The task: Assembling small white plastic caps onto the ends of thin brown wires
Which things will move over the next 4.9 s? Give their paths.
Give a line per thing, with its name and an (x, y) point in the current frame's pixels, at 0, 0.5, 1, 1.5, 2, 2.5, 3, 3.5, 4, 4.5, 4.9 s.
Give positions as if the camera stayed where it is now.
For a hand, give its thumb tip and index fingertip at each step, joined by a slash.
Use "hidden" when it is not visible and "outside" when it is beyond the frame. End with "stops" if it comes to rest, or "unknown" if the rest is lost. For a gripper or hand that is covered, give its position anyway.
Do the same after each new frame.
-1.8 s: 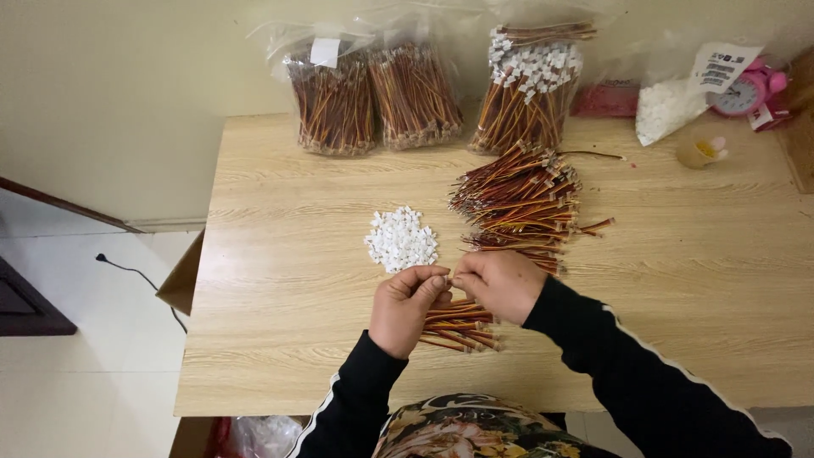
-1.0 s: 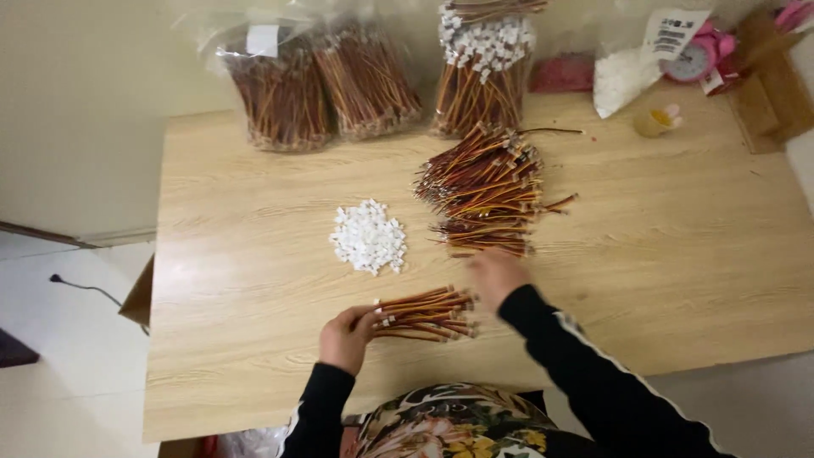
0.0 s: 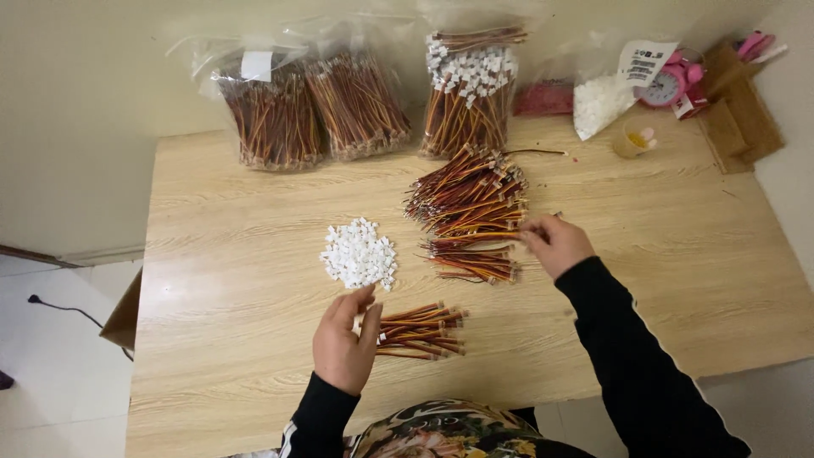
brown and orange wire: (483, 237) (448, 258) (453, 268) (461, 268) (450, 259) (441, 287) (474, 264) (469, 263) (452, 284) (437, 270) (433, 267)
left hand: (377, 307)/(374, 287) (448, 270)/(454, 258) (433, 280)/(438, 280) (404, 296)/(411, 301) (401, 287)/(409, 291) (453, 267)/(462, 265) (449, 280)/(453, 280) (421, 287)/(427, 290) (429, 290)/(430, 289) (419, 266)/(428, 270) (423, 271)/(424, 268)
right hand: (525, 237)/(522, 233) (456, 259)/(451, 248) (483, 253)/(480, 260) (512, 231)/(511, 248) (498, 232)/(495, 246) (465, 258)/(466, 274) (503, 235)/(507, 259) (514, 229)/(522, 209) (460, 278)/(468, 282) (444, 268)/(446, 274) (439, 267)/(444, 274)

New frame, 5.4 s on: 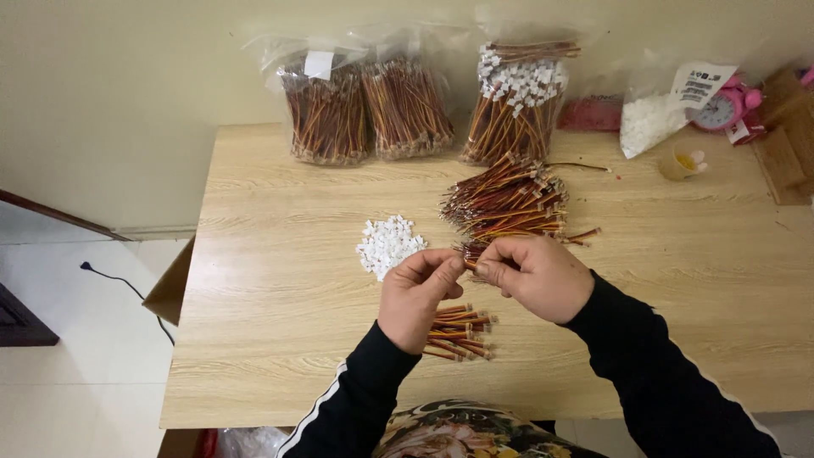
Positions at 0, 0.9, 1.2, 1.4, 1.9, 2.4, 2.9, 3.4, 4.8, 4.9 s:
brown and orange wire: (472, 266) (468, 312) (468, 312) (465, 306) (460, 296) (454, 305) (453, 305) (448, 304) (503, 304) (503, 303)
left hand: (462, 260)/(461, 258) (400, 304)/(395, 296) (405, 292)/(392, 288) (399, 287)/(393, 286) (415, 294)/(418, 289) (430, 303)/(433, 299) (426, 304)/(431, 292) (430, 307)/(438, 295) (437, 309)/(442, 295) (437, 309)/(442, 295)
right hand: (479, 266)/(486, 282) (469, 323)/(471, 326) (471, 320)/(474, 325) (467, 306)/(471, 317) (465, 297)/(468, 307) (460, 302)/(468, 315) (461, 302)/(469, 314) (454, 306)/(464, 314) (458, 304)/(472, 307) (458, 302)/(472, 305)

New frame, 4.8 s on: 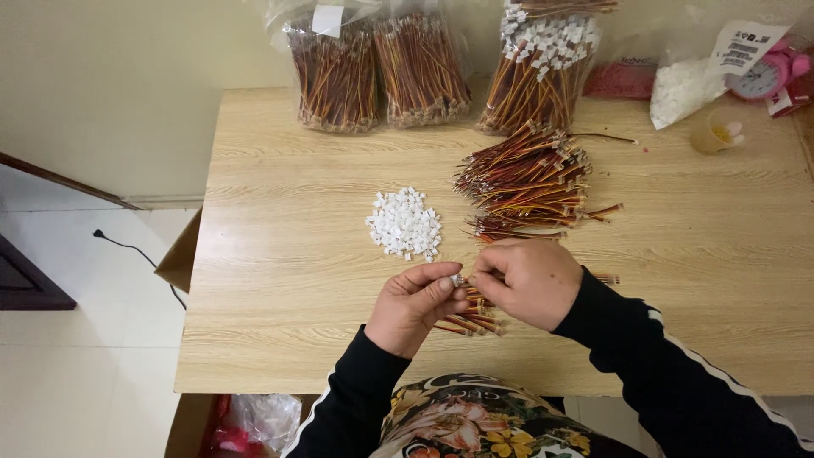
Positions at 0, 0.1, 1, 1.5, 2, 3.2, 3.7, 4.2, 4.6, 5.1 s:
brown and orange wire: (521, 280) (522, 279) (530, 275) (479, 273) (527, 274) (533, 272) (535, 272) (484, 266) (530, 272) (528, 272)
small white plastic cap: (457, 280) (457, 279) (461, 273) stops
left hand: (451, 283)/(457, 269) (451, 284)/(457, 269) (453, 277)/(458, 261) (452, 274)/(458, 258) (455, 272)/(457, 258) (457, 271)/(459, 260) (458, 270)/(460, 260) (461, 272)/(460, 260) (455, 271)/(459, 263) (455, 267)/(459, 261)
right hand: (474, 279)/(488, 282) (475, 277)/(488, 280) (479, 271)/(493, 278) (479, 270)/(492, 279) (479, 269)/(492, 275) (478, 265)/(494, 273) (482, 262)/(494, 270) (479, 265)/(488, 270) (476, 276)/(483, 277) (472, 270)/(477, 275)

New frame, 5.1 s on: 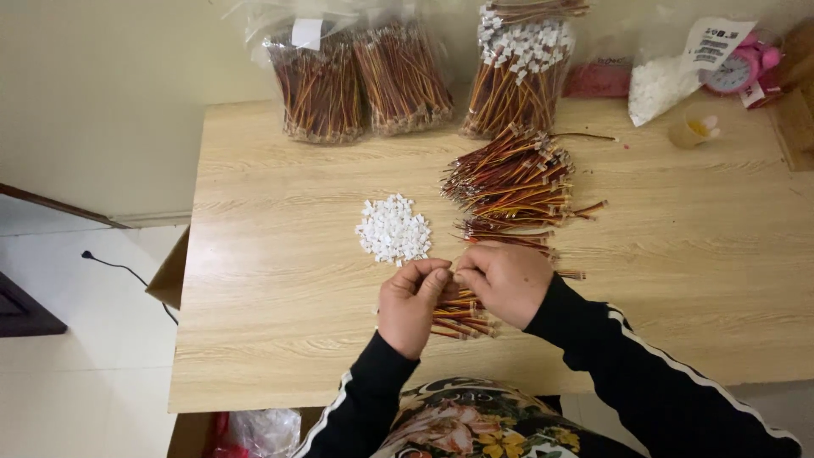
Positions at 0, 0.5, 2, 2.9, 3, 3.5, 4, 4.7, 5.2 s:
brown and orange wire: (515, 274) (469, 272) (453, 271) hidden hidden hidden hidden hidden hidden
brown and orange wire: hidden hidden hidden (504, 251) (504, 250) (500, 253) (513, 239) (514, 218) (505, 226)
left hand: (444, 271)/(448, 265) (444, 270)/(450, 264) (442, 266)/(441, 262) (447, 332)/(438, 289) (447, 334)/(440, 294) (445, 306)/(439, 271) (444, 300)/(440, 276) (514, 230)/(521, 211) (444, 245)/(447, 249)
right hand: (460, 274)/(465, 279) (464, 269)/(467, 274) (461, 268)/(465, 270) (537, 265)/(544, 260) (538, 263)/(545, 260) (526, 282)/(537, 270) (551, 246)/(553, 248) (522, 224)/(519, 216) (572, 204)/(567, 198)

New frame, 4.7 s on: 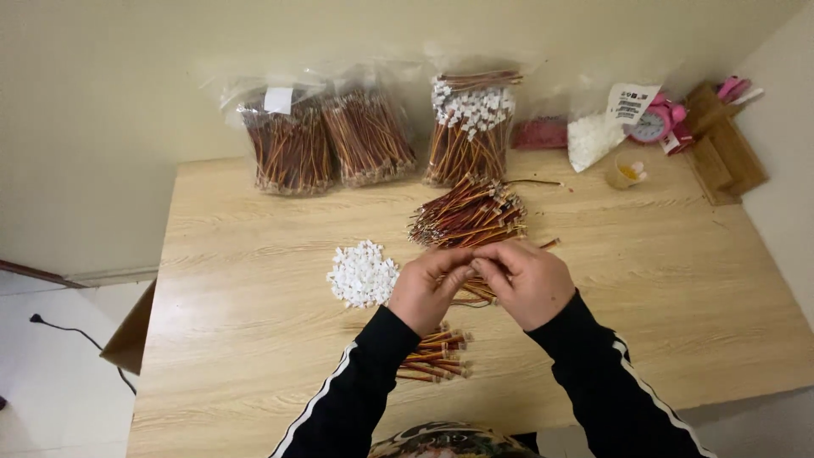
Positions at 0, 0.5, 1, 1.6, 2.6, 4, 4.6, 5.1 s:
brown and orange wire: (473, 258) (466, 266) (423, 290) (418, 290) (417, 312) (409, 304) (413, 309) (416, 312)
small white plastic cap: hidden hidden hidden hidden hidden (389, 301) (403, 310) (403, 311)
left hand: (474, 270)/(479, 252) (411, 287)/(415, 291) (409, 295)/(412, 299) (383, 281)/(401, 289) (402, 311)/(408, 313) (385, 307)/(384, 296) (393, 315)/(400, 301) (394, 316)/(399, 302)
right hand: (480, 263)/(476, 256) (521, 244)/(518, 239) (429, 289)/(425, 281) (426, 290)/(425, 295) (416, 314)/(420, 317) (416, 305)/(417, 311) (421, 315)/(422, 320) (420, 311)/(423, 317)

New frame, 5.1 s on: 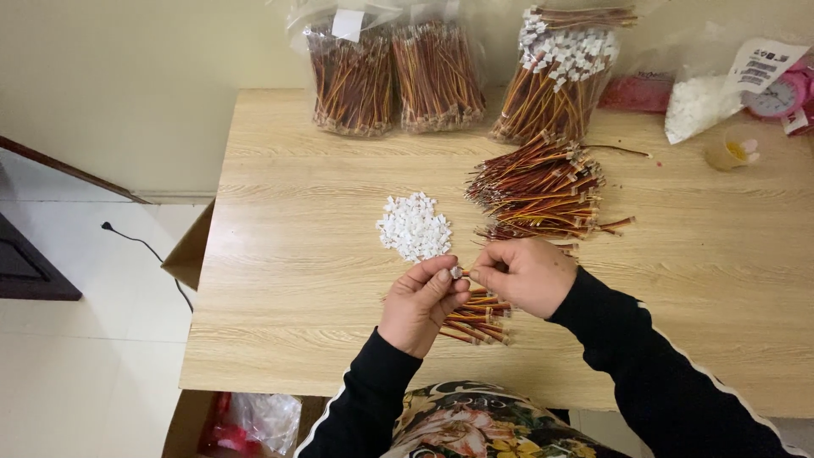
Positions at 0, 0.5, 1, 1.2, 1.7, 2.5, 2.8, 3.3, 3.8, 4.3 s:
brown and orange wire: (469, 274) (470, 272) (532, 275) (534, 275) (537, 274) (477, 268) (476, 260) (475, 254) (483, 228) (484, 228)
small white plastic cap: (455, 271) (455, 271) (456, 269) (457, 270) (459, 270) (462, 266) (463, 256) (465, 251) (473, 225) (475, 226)
left hand: (447, 274)/(453, 261) (446, 273)/(454, 261) (451, 272)/(455, 262) (453, 273)/(456, 260) (453, 272)/(457, 261) (454, 268)/(458, 257) (459, 260)/(460, 247) (459, 250)/(462, 241) (464, 225)/(469, 215) (467, 227)/(471, 217)
right hand: (477, 274)/(479, 281) (476, 274)/(480, 279) (479, 275)/(484, 278) (480, 275)/(487, 279) (478, 276)/(490, 279) (479, 268)/(484, 274) (480, 259)/(483, 269) (483, 259)/(488, 260) (489, 226)/(491, 229) (493, 222)/(494, 225)

